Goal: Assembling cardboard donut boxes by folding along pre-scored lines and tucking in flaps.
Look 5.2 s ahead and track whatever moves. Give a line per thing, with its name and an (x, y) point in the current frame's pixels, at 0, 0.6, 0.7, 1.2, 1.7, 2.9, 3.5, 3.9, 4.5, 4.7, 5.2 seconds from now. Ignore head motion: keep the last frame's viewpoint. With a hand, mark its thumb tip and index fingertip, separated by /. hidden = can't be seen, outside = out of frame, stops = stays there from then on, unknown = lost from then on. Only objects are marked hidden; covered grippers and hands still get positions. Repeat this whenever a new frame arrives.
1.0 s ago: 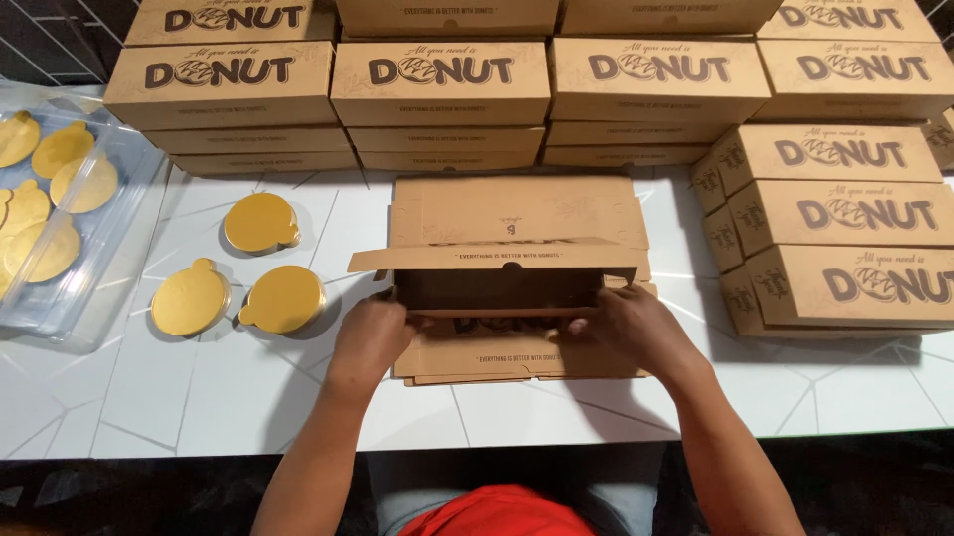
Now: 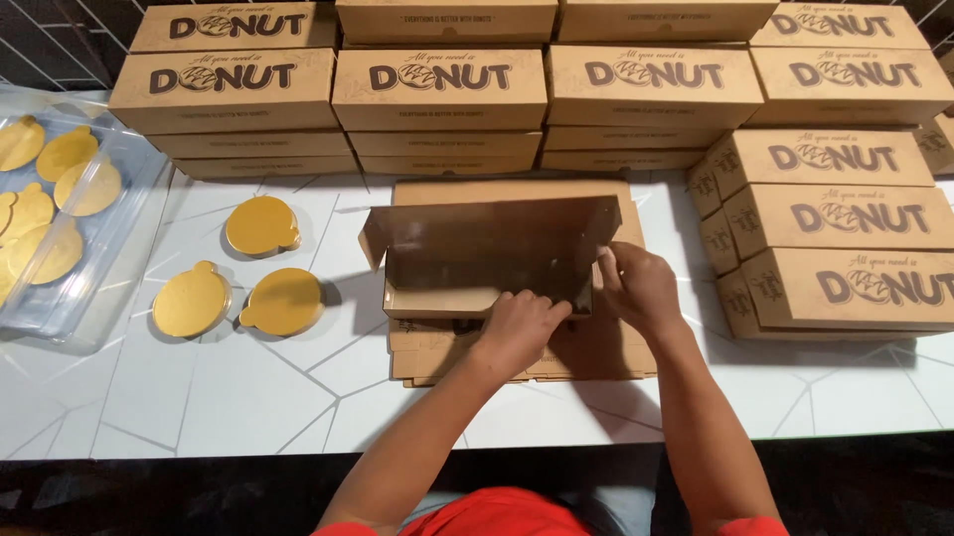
brown cardboard donut box: (489, 265) (488, 261) (487, 262) (486, 270) (485, 280) (485, 283) (485, 270) (497, 277) (501, 275) (501, 274) (510, 280)
left hand: (543, 332)/(561, 313) (583, 259)/(558, 275) (581, 261)/(554, 272) (570, 264)/(560, 280) (576, 258)/(552, 257) (575, 263)/(560, 265) (566, 275)/(556, 271) (457, 304)/(454, 317) (399, 275)/(394, 275) (397, 278)/(390, 270) (415, 282)/(382, 263)
right hand: (605, 252)/(605, 261) (601, 244)/(605, 255) (599, 245)/(604, 255) (605, 252)/(607, 257) (594, 256)/(587, 256) (587, 249)/(583, 262) (587, 259)/(583, 253) (598, 261)/(593, 259) (614, 279)/(616, 281) (603, 280)/(615, 280) (612, 274)/(620, 263)

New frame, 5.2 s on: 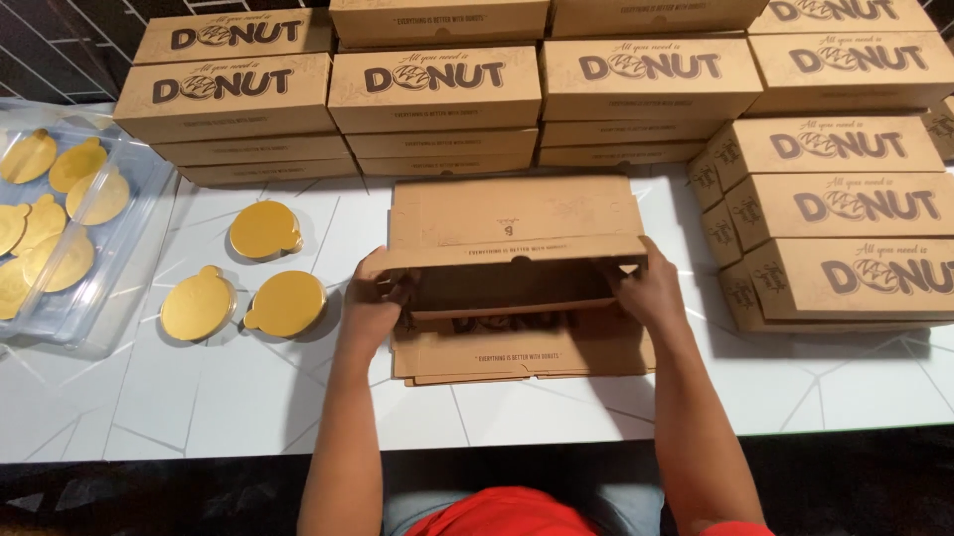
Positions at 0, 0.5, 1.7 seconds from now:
left hand: (416, 280)/(383, 262) (452, 326)/(411, 284) (385, 350)/(381, 349)
right hand: (614, 269)/(623, 258) (586, 318)/(600, 289) (647, 318)/(643, 300)

